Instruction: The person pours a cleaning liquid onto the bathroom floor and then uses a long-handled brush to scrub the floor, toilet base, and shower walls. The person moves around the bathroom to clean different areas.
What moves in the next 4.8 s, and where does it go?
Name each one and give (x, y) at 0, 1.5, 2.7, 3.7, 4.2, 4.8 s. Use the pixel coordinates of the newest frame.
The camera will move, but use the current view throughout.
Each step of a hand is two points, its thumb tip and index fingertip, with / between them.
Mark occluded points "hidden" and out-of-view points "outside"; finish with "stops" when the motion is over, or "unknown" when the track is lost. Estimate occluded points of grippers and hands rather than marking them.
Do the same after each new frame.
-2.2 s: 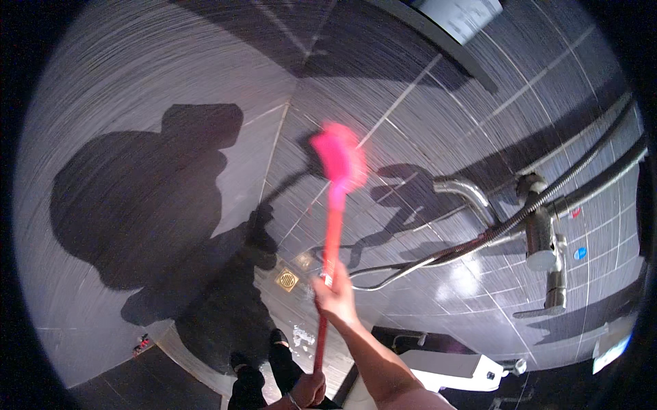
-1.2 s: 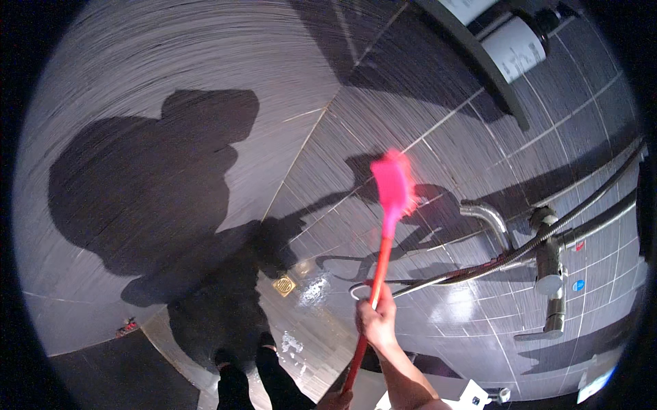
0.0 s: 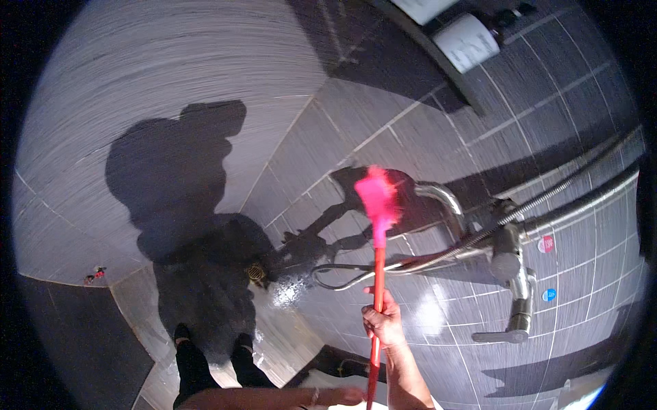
long-handled pink and red scrub brush: (379, 272) (393, 269) (367, 224) (355, 230) (364, 298) (368, 276)
left hand: (349, 373)/(353, 377) (399, 266)/(399, 286) (373, 229)/(370, 233) (367, 237)/(356, 236) (375, 293)/(366, 292) (371, 274)/(368, 280)
right hand: (364, 309)/(368, 291) (352, 360)/(371, 343) (310, 304)/(328, 290) (287, 294)/(301, 282) (300, 347)/(314, 338) (338, 362)/(349, 347)

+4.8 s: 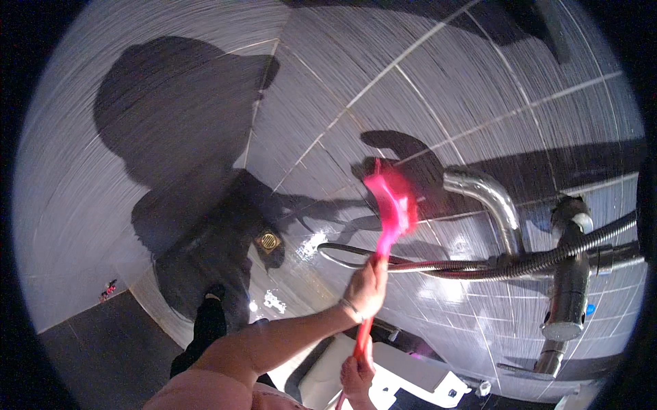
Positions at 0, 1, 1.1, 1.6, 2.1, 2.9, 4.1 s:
long-handled pink and red scrub brush: (381, 258) (362, 191) (331, 191) (361, 254) (353, 257) (335, 254) (326, 267)
left hand: (383, 262)/(381, 266) (360, 184)/(363, 194) (322, 115)/(337, 145) (360, 252)/(363, 261) (354, 248)/(355, 253) (340, 241)/(345, 260) (326, 237)/(329, 252)
right hand: (350, 357)/(362, 338) (352, 319)/(369, 290) (334, 270)/(349, 234) (347, 357)/(361, 335) (340, 353)/(351, 333) (341, 338)/(351, 320) (320, 336)/(328, 316)

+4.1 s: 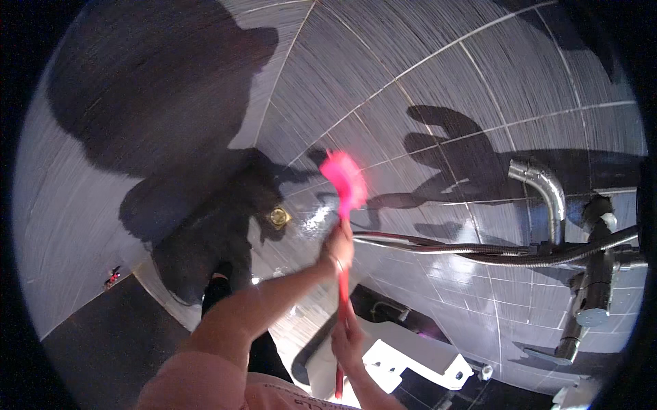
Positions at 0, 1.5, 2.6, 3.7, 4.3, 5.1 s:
long-handled pink and red scrub brush: (344, 246) (362, 286) (415, 318) (440, 308) (481, 327) (454, 295)
left hand: (345, 214)/(346, 229) (370, 286)/(373, 294) (418, 323)/(411, 328) (444, 319)/(437, 327) (474, 347)/(464, 350) (453, 307)/(444, 318)
right hand: (338, 319)/(346, 297) (368, 335)/(368, 326) (405, 367)/(411, 354) (420, 369)/(434, 356) (438, 384)/(451, 372) (424, 359)/(434, 344)

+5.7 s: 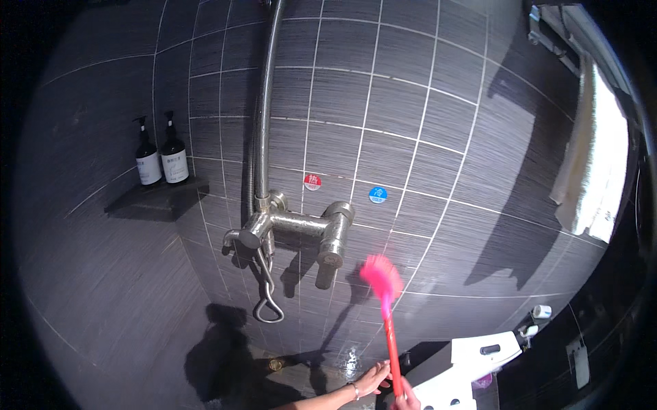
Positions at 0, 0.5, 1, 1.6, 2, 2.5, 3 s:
long-handled pink and red scrub brush: (391, 338) (375, 256) (309, 285) (266, 250) (287, 213) (267, 241) (300, 275)
left hand: (386, 368)/(388, 370) (308, 386)/(326, 394) (224, 396)/(236, 385) (151, 349)/(161, 331) (181, 336)/(195, 318) (263, 387)/(278, 382) (323, 403)/(330, 405)
right hand: (398, 386)/(400, 370) (352, 291)/(383, 262) (278, 303)/(320, 277) (230, 261)/(287, 247) (259, 225)/(326, 195) (261, 264)/(287, 212) (295, 314)/(304, 267)

